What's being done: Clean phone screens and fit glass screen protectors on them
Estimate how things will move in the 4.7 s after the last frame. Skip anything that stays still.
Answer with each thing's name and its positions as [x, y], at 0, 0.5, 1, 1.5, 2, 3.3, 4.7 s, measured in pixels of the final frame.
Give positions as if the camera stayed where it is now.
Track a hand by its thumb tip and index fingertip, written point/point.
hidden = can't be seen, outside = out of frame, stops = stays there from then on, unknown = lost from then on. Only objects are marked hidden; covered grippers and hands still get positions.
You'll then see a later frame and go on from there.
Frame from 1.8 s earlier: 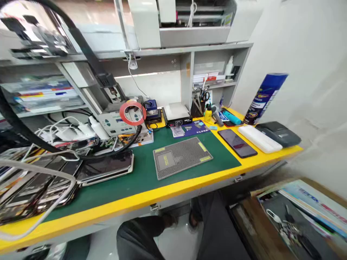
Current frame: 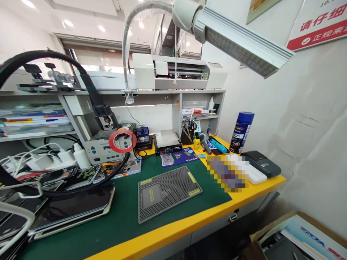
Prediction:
black smartphone: [87, 200] [87, 200] [87, 200] [87, 200] [94, 199] [112, 178] [164, 177]

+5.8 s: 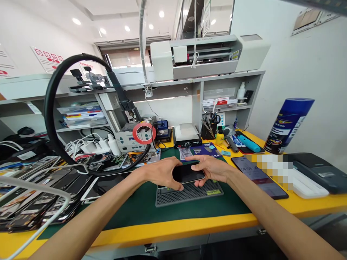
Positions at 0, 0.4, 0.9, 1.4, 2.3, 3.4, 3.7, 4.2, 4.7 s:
black smartphone: [188, 173] [188, 174] [173, 164] [172, 166] [185, 178] [178, 180] stops
left hand: [184, 191]/[183, 168] [181, 191]/[181, 171] [174, 152]/[186, 170] [169, 148]/[187, 173] [182, 192]/[180, 173] [182, 173]/[182, 162] [176, 154]/[174, 156] [167, 153]/[166, 157] [166, 155]/[164, 161]
right hand: [190, 167]/[185, 159] [189, 169]/[184, 160] [197, 147]/[189, 163] [194, 159]/[193, 162] [197, 159]/[194, 154] [196, 158]/[193, 158] [196, 154]/[196, 162] [204, 144]/[212, 157] [197, 139]/[197, 142]

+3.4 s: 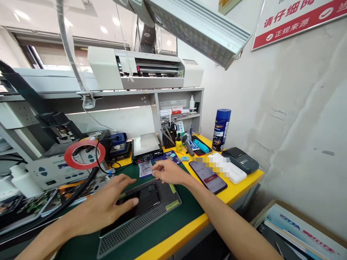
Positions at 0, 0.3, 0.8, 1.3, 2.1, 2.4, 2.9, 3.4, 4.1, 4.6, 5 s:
left hand: [135, 197]/[137, 181] [128, 175]/[128, 176] [116, 176]/[116, 181] [115, 179]/[115, 187] [136, 175]/[140, 165] [139, 173]/[143, 165] [142, 174]/[144, 169] [142, 174]/[142, 172] [137, 176]/[143, 173] stops
right hand: [154, 173]/[151, 173] [153, 169]/[154, 177] [161, 156]/[170, 167] [154, 151]/[155, 154] [146, 163]/[149, 159] [146, 164]/[148, 160] [153, 169]/[147, 161] [153, 166]/[149, 163] [188, 132]/[192, 132] unknown

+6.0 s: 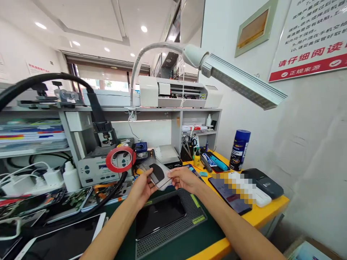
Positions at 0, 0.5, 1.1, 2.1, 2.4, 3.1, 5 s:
glass screen protector: [156, 173] [156, 171] [155, 169] [169, 173] [171, 173] [172, 171] hidden
white protector sleeve: [155, 173] [155, 170] [154, 169] [166, 180] [166, 181] [165, 181] hidden
small black and gray cloth pad: [157, 172] [164, 176] [169, 170] hidden hidden hidden hidden
left hand: [155, 169]/[156, 170] [158, 171]/[159, 173] [153, 170]/[156, 172] [158, 169]/[162, 172] [158, 170]/[162, 172] [159, 169]/[163, 172] [166, 174]/[168, 179]
right hand: [168, 175]/[169, 175] [159, 186]/[164, 174] [166, 182]/[173, 169] [172, 176]/[175, 177] [174, 175]/[177, 177] [174, 173]/[177, 176] unknown

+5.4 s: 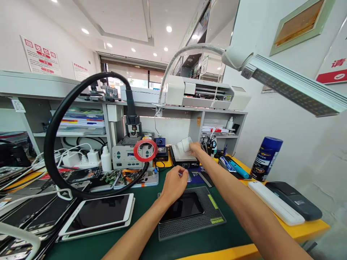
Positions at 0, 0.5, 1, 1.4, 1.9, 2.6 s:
glass screen protector: [185, 144] [186, 149] [187, 141] [183, 149] [186, 173] [187, 177]
left hand: [187, 171]/[188, 176] [187, 172]/[188, 177] [185, 169]/[185, 173] [171, 157]/[178, 164] [174, 166]/[177, 171] [178, 172]/[180, 178]
right hand: [185, 142]/[187, 143] [188, 145]/[191, 145] [187, 142]/[189, 142] [192, 153]/[190, 152] [195, 177]/[188, 171] [195, 190]/[191, 176]

